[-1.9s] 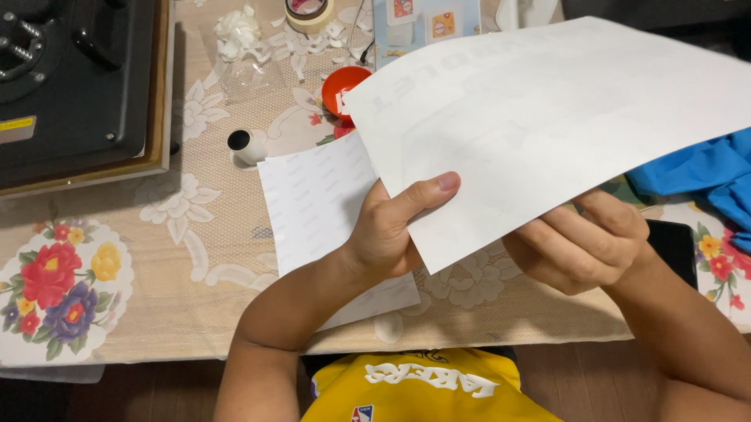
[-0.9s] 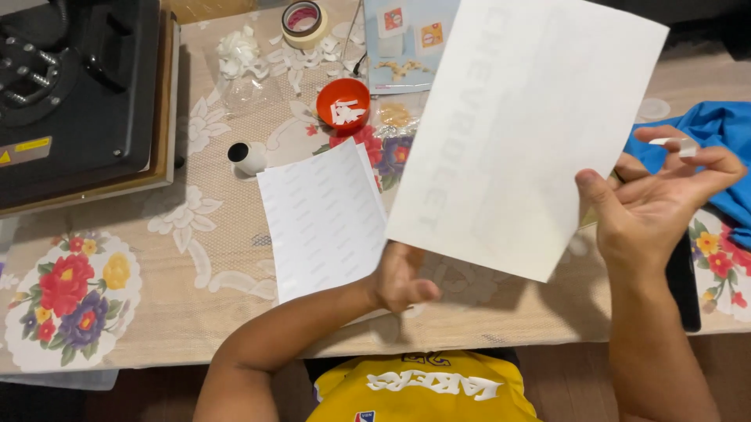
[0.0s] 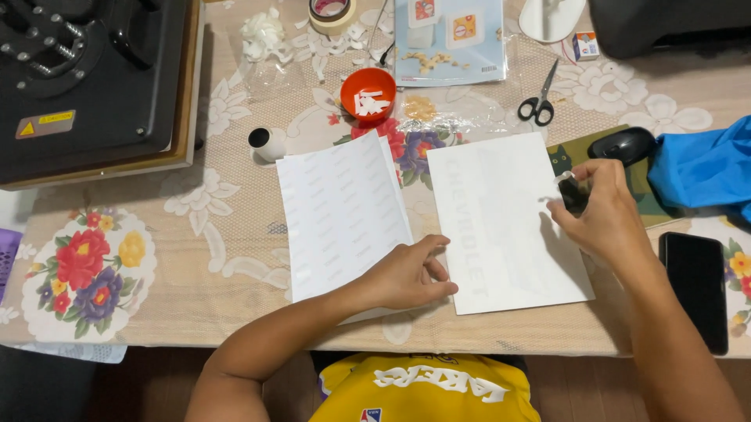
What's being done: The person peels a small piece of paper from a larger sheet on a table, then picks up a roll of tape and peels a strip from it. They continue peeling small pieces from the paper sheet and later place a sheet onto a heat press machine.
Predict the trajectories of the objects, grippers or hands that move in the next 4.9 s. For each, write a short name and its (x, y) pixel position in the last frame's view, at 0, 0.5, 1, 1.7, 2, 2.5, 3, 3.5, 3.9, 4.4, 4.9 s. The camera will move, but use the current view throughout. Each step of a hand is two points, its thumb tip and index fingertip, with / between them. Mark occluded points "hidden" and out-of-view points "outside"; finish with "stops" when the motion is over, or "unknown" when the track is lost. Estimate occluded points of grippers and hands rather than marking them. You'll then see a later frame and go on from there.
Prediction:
small curled white tape piece: (562, 178) (502, 174) (505, 185) (503, 190) (502, 192) stops
left hand: (456, 290)/(449, 244) (372, 179)/(375, 158) (311, 50)/(305, 44) (346, 25)/(353, 23) (347, 36)/(349, 41) (337, 21)/(338, 33) (336, 19)/(338, 20) (330, 19)/(337, 14) (333, 25)/(337, 15) (331, 15)/(337, 19) (328, 16)/(340, 15)
right hand: (552, 206)/(579, 178) (506, 179)/(515, 181) (509, 185)/(516, 190) (510, 189)/(526, 182) (509, 190)/(524, 182) (507, 192)/(519, 186) stops

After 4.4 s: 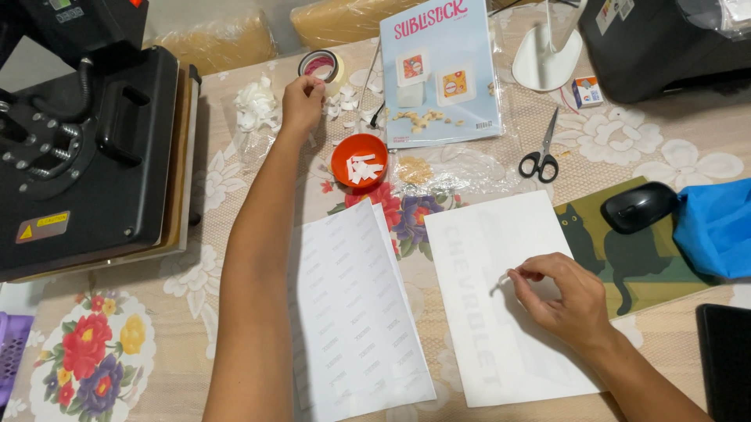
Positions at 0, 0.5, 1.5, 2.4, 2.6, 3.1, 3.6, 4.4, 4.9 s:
small curled white tape piece: (505, 277) (504, 277) (513, 257) hidden hidden hidden (439, 282) hidden hidden
narrow off-white tape strip: (322, 80) (323, 78) (381, 144) (423, 265) (427, 263) (428, 271) (414, 266) (413, 297) (411, 301)
left hand: (320, 84)/(326, 87) (316, 86)/(328, 83) (378, 144)/(377, 132) (392, 279)/(387, 252) (395, 282)/(392, 254) (396, 285)/(391, 258) (397, 275)/(376, 250) (408, 317)/(405, 306) (402, 313)/(402, 313)
right hand: (511, 275)/(522, 270) (512, 273)/(521, 270) (518, 261)/(529, 246) (411, 268)/(434, 254) (417, 264)/(442, 250) (421, 273)/(445, 257) (422, 273)/(449, 259) (425, 264)/(421, 291) (415, 276)/(411, 301)

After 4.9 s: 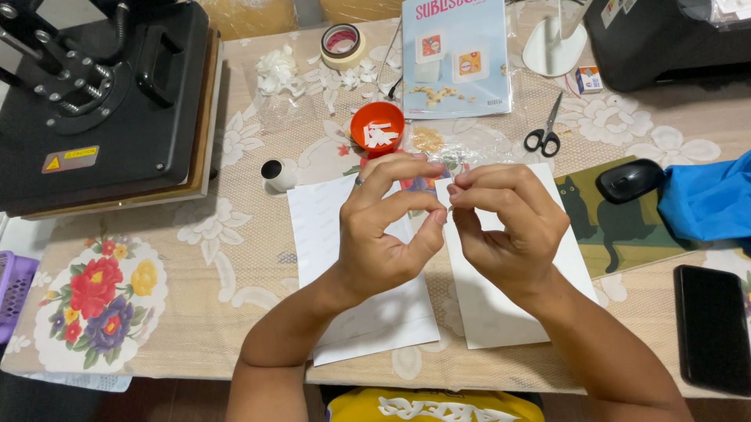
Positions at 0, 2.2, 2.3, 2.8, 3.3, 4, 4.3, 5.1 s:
small curled white tape piece: hidden (478, 228) (475, 229) (472, 239) (470, 209) (456, 190) hidden hidden
narrow off-white tape strip: (449, 202) (452, 201) (449, 205) (444, 220) (450, 173) (447, 184) (448, 186) (453, 194)
right hand: (453, 183)/(450, 200) (463, 204)/(500, 219) (458, 210)/(496, 219) (456, 226)/(492, 228) (459, 204)/(485, 194) (461, 204)/(473, 189) (458, 210)/(459, 196) (456, 211)/(468, 203)

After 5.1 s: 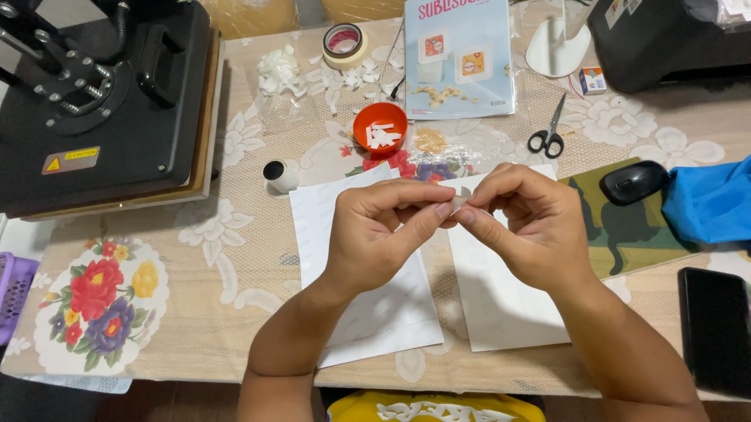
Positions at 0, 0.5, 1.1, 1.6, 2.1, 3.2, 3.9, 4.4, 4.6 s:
left hand: (446, 212)/(450, 198) (449, 213)/(455, 199) (446, 209)/(442, 182) (445, 213)/(442, 190) (459, 233)/(447, 187) (454, 213)/(438, 192) (443, 203)/(414, 182) (440, 206)/(402, 180) (436, 204)/(413, 185)
right hand: (463, 216)/(475, 208) (462, 211)/(474, 207) (462, 208)/(475, 207) (462, 211)/(478, 209) (463, 210)/(480, 183) (466, 203)/(482, 198) (459, 250)/(483, 164) (465, 212)/(495, 169) (462, 217)/(487, 176)

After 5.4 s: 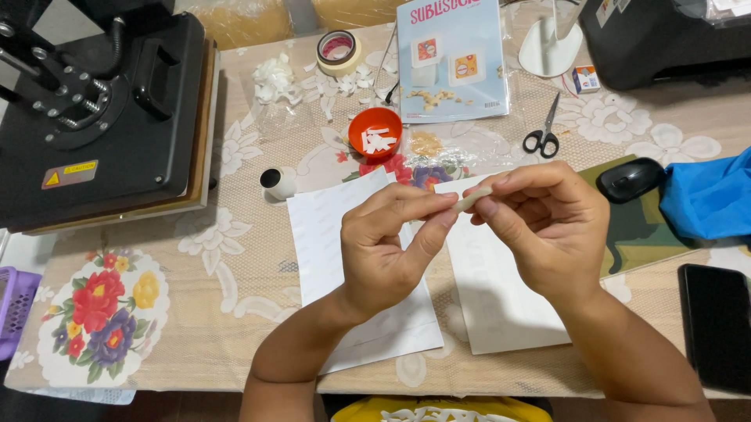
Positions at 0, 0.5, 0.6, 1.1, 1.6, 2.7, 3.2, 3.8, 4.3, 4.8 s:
narrow off-white tape strip: (472, 198) (467, 201) (467, 201) (469, 196) (466, 195) (470, 207) (473, 218) (473, 219) (478, 226) (482, 214)
left hand: (451, 217)/(451, 199) (453, 216)/(448, 207) (452, 216)/(448, 207) (451, 212)/(446, 208) (449, 211)/(441, 197) (451, 216)/(451, 216) (455, 219)/(459, 228) (464, 227)/(459, 231) (469, 237)/(465, 234) (468, 234)/(462, 237)
right hand: (481, 204)/(499, 191) (476, 212)/(486, 194) (474, 213)/(484, 194) (467, 218)/(482, 209) (474, 205)/(488, 203) (468, 224)/(511, 192) (486, 207)/(512, 196) (477, 215)/(506, 181) (495, 207)/(515, 186) (502, 216)/(510, 185)

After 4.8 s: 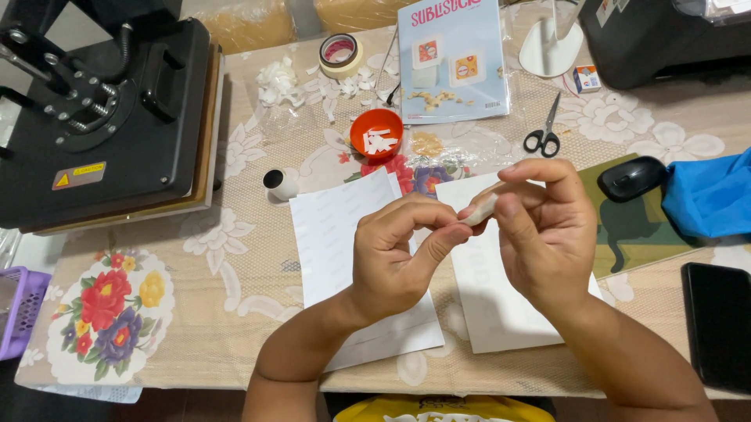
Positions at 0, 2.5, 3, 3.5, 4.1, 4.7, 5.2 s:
left hand: (465, 230)/(459, 234) (345, 161)/(346, 160) (339, 248)/(339, 248) (118, 357)/(134, 358) outside outside outside

